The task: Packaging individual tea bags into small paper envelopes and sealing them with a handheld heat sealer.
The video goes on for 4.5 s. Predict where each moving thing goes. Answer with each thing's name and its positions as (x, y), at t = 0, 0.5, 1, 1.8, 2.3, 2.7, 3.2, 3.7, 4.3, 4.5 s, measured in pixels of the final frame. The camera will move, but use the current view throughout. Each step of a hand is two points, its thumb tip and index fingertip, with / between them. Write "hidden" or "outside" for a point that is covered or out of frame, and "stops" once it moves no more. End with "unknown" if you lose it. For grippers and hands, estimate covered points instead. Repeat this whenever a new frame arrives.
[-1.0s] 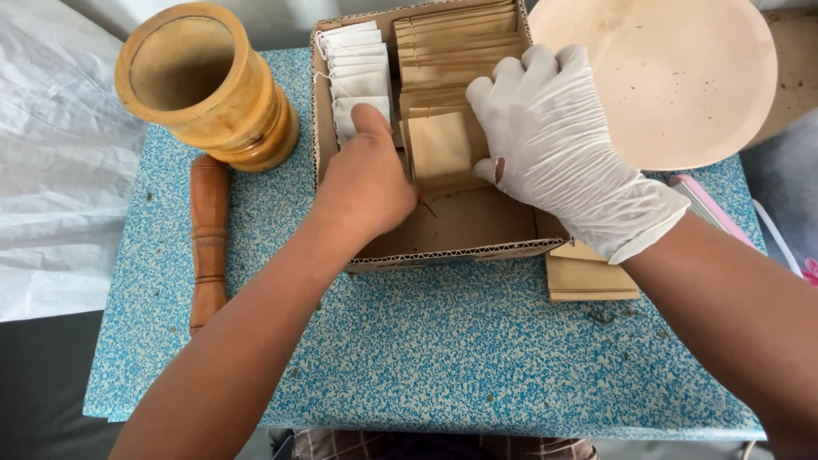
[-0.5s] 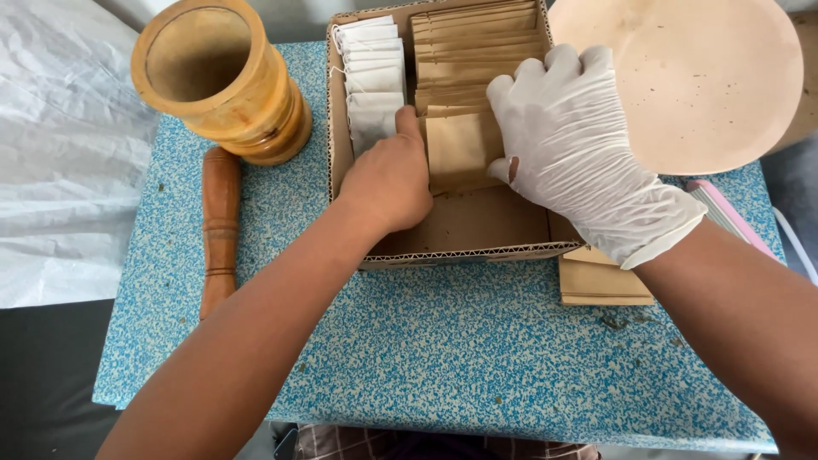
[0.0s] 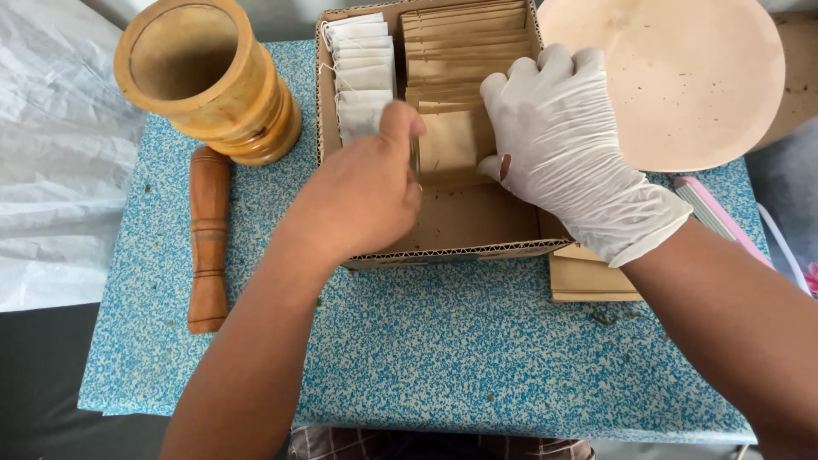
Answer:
small bunch of brown paper envelopes: (450, 144) (453, 143) (451, 142) (457, 136) (469, 136) (470, 145) (470, 148) (467, 149) (474, 148) (474, 147)
left hand: (406, 181)/(415, 136) (358, 115)/(347, 105) (425, 159)/(415, 89) (434, 175)/(444, 98) (427, 164)/(435, 83) (417, 175)/(428, 70) (428, 183)/(436, 82) (422, 183)/(436, 89) (436, 186)/(443, 89) (437, 193)/(442, 85)
right hand: (488, 168)/(516, 105) (489, 168)/(522, 108) (481, 166)/(515, 109) (483, 172)/(503, 47) (481, 160)/(538, 66) (485, 180)/(535, 90) (508, 172)/(512, 94) (517, 139)/(512, 101) (505, 176)/(521, 79) (506, 182)/(518, 93)

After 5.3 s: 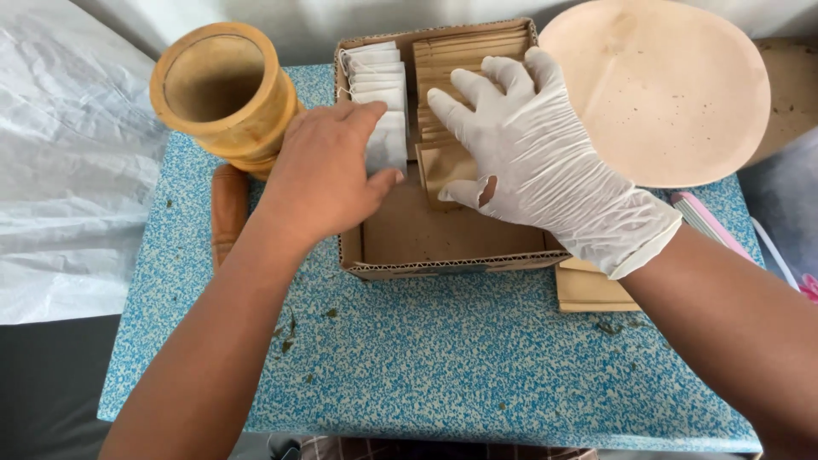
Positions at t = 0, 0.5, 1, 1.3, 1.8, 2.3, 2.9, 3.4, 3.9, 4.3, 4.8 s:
left hand: (398, 174)/(383, 104) (377, 145)/(372, 107) (388, 171)/(375, 131) (403, 206)/(380, 133) (405, 170)/(395, 133) (454, 241)/(443, 161) (499, 233)/(447, 121) (492, 233)/(443, 136) stops
right hand: (450, 198)/(441, 93) (414, 179)/(419, 107) (383, 213)/(384, 122) (403, 217)/(390, 135) (432, 196)/(441, 118) (458, 231)/(457, 154) (461, 186)/(489, 115) (451, 201)/(476, 132) (447, 206)/(467, 135) stops

